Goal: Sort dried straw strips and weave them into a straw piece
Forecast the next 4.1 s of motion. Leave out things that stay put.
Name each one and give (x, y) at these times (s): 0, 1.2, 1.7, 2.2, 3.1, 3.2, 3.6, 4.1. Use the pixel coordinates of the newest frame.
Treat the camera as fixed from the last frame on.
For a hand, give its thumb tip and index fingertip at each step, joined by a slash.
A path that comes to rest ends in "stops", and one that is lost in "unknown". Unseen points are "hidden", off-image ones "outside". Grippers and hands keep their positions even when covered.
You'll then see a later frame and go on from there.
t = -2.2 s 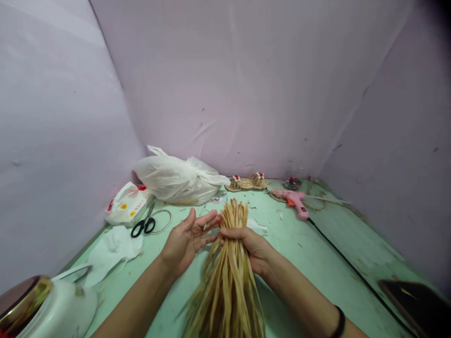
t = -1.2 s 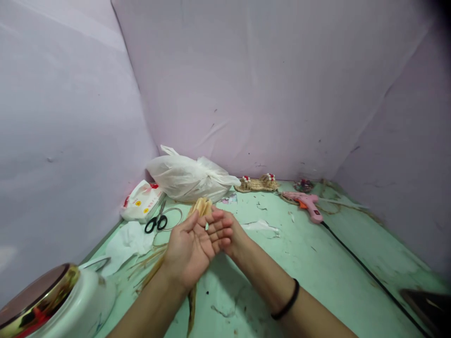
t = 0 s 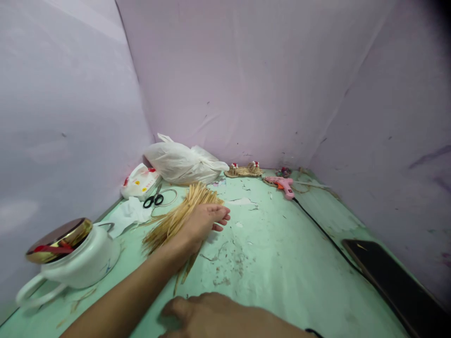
small bunch of straw strips: hidden (224, 242) (248, 253) (265, 259) (272, 263) (273, 263) (263, 254) (264, 260)
pair of straw strips: hidden hidden (233, 235) (233, 235) (218, 228) (220, 228) (211, 255) (232, 263)
left hand: (227, 210)/(230, 213) (238, 235)/(225, 236) (233, 228)/(223, 236) (228, 226)/(226, 234) (217, 229)/(217, 235) (219, 230)/(218, 234) (233, 234)/(226, 238) (246, 243)/(236, 251)
right hand: outside (243, 222)/(238, 222) (249, 224)/(246, 221) (260, 217)/(260, 217) (259, 221)/(260, 221) (259, 221)/(259, 221) (257, 217)/(256, 215) (255, 221)/(256, 226)

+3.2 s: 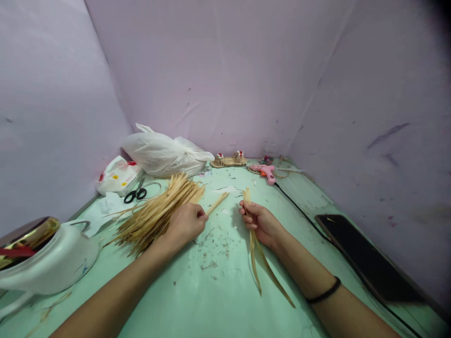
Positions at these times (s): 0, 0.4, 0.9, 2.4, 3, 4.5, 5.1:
small bunch of straw strips: (256, 242) (247, 235) (247, 240) (239, 246) (238, 253) (239, 262) (231, 260)
pair of straw strips: (206, 216) (197, 242) (218, 246) hidden hidden hidden hidden
single thin straw strip: hidden hidden hidden hidden hidden (236, 270) (208, 270)
left hand: (205, 218)/(204, 223) (218, 219)/(211, 223) (231, 226)/(221, 235) (230, 224)/(225, 231) (215, 203)/(210, 216) (219, 208)/(214, 216) (221, 212)/(213, 217)
right hand: (243, 206)/(243, 205) (240, 202)/(240, 200) (238, 204)/(240, 209) (237, 202)/(231, 204) (230, 208)/(224, 210) (221, 217)/(217, 220) (217, 224)/(209, 224)

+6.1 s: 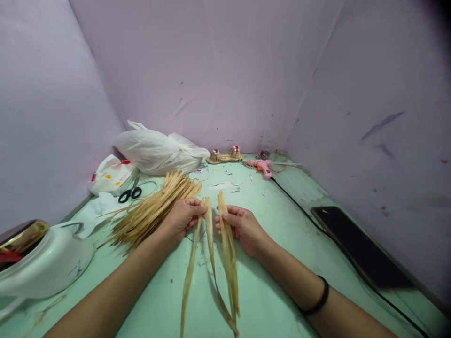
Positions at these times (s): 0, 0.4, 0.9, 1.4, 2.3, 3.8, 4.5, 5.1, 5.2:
small bunch of straw strips: (228, 255) (238, 258) (233, 255) (234, 251) (236, 256) (228, 260) (235, 264) (239, 261) (238, 259)
single thin straw strip: (191, 265) (194, 267) (199, 265) (193, 278) (196, 282) (202, 284) (227, 282) (180, 276) (172, 269)
left hand: (210, 208)/(202, 211) (214, 209)/(206, 213) (212, 206)/(212, 212) (228, 230)/(229, 238) (224, 214)/(220, 219) (218, 211)/(211, 216) (219, 209)/(216, 217) (210, 204)/(203, 208) (205, 205)/(201, 203)
right hand: (219, 215)/(216, 212) (216, 215)/(217, 217) (216, 217)/(216, 220) (221, 213)/(225, 218) (214, 223)/(215, 217) (217, 218)/(214, 218) (218, 216)/(214, 219) (219, 216)/(222, 215) (218, 216)/(222, 216)

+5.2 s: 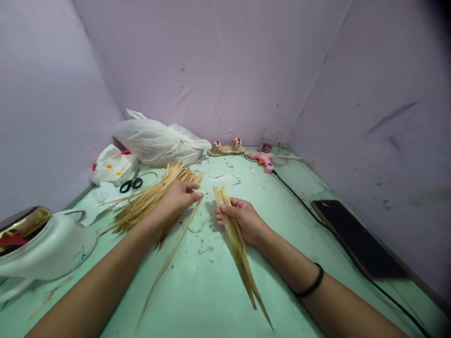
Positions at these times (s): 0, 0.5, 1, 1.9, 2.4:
small bunch of straw strips: (237, 248) (235, 255) (234, 257) (240, 262) (243, 262)
single thin straw strip: (173, 255) (167, 264) stops
left hand: (205, 196)/(201, 193) (215, 193)/(213, 194) (215, 194)/(210, 196) (219, 201)/(217, 205) (219, 200)/(220, 198)
right hand: (218, 207)/(222, 207) (214, 206)/(213, 210) (211, 208)/(208, 216) (218, 204)/(208, 215) (219, 208)/(216, 213)

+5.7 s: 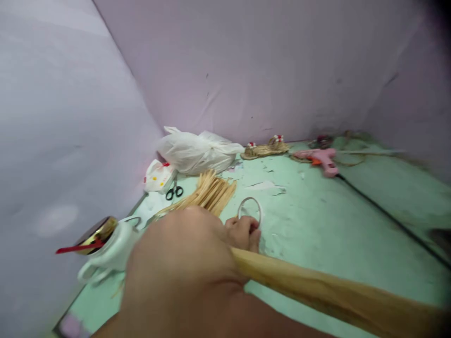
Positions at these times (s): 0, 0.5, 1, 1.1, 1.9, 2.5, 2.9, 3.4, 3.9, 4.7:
small bunch of straw strips: hidden hidden (303, 273) (299, 274) (273, 253) (274, 264) (279, 257) (277, 261) (274, 269) (276, 273)
thin white tape roll: hidden hidden hidden (235, 201) (247, 205) (246, 203) (250, 195) (245, 200) (242, 204) (231, 201)

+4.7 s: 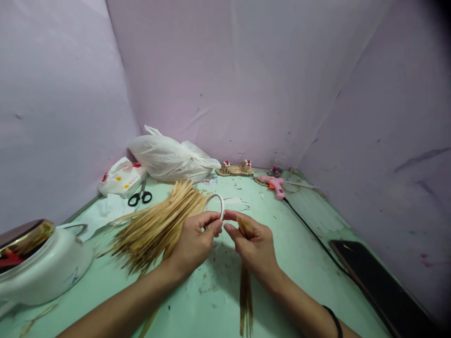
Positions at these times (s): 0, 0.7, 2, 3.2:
small bunch of straw strips: (245, 278) (242, 281) (243, 271) (245, 264)
thin white tape roll: (214, 210) (212, 215) (224, 217) (205, 213)
left hand: (221, 222)/(226, 226) (223, 227)/(227, 236) (225, 227)/(223, 240) (211, 211)/(215, 217)
right hand: (228, 225)/(223, 215) (228, 226)/(227, 224) (235, 216)/(240, 222) (249, 216)/(253, 221)

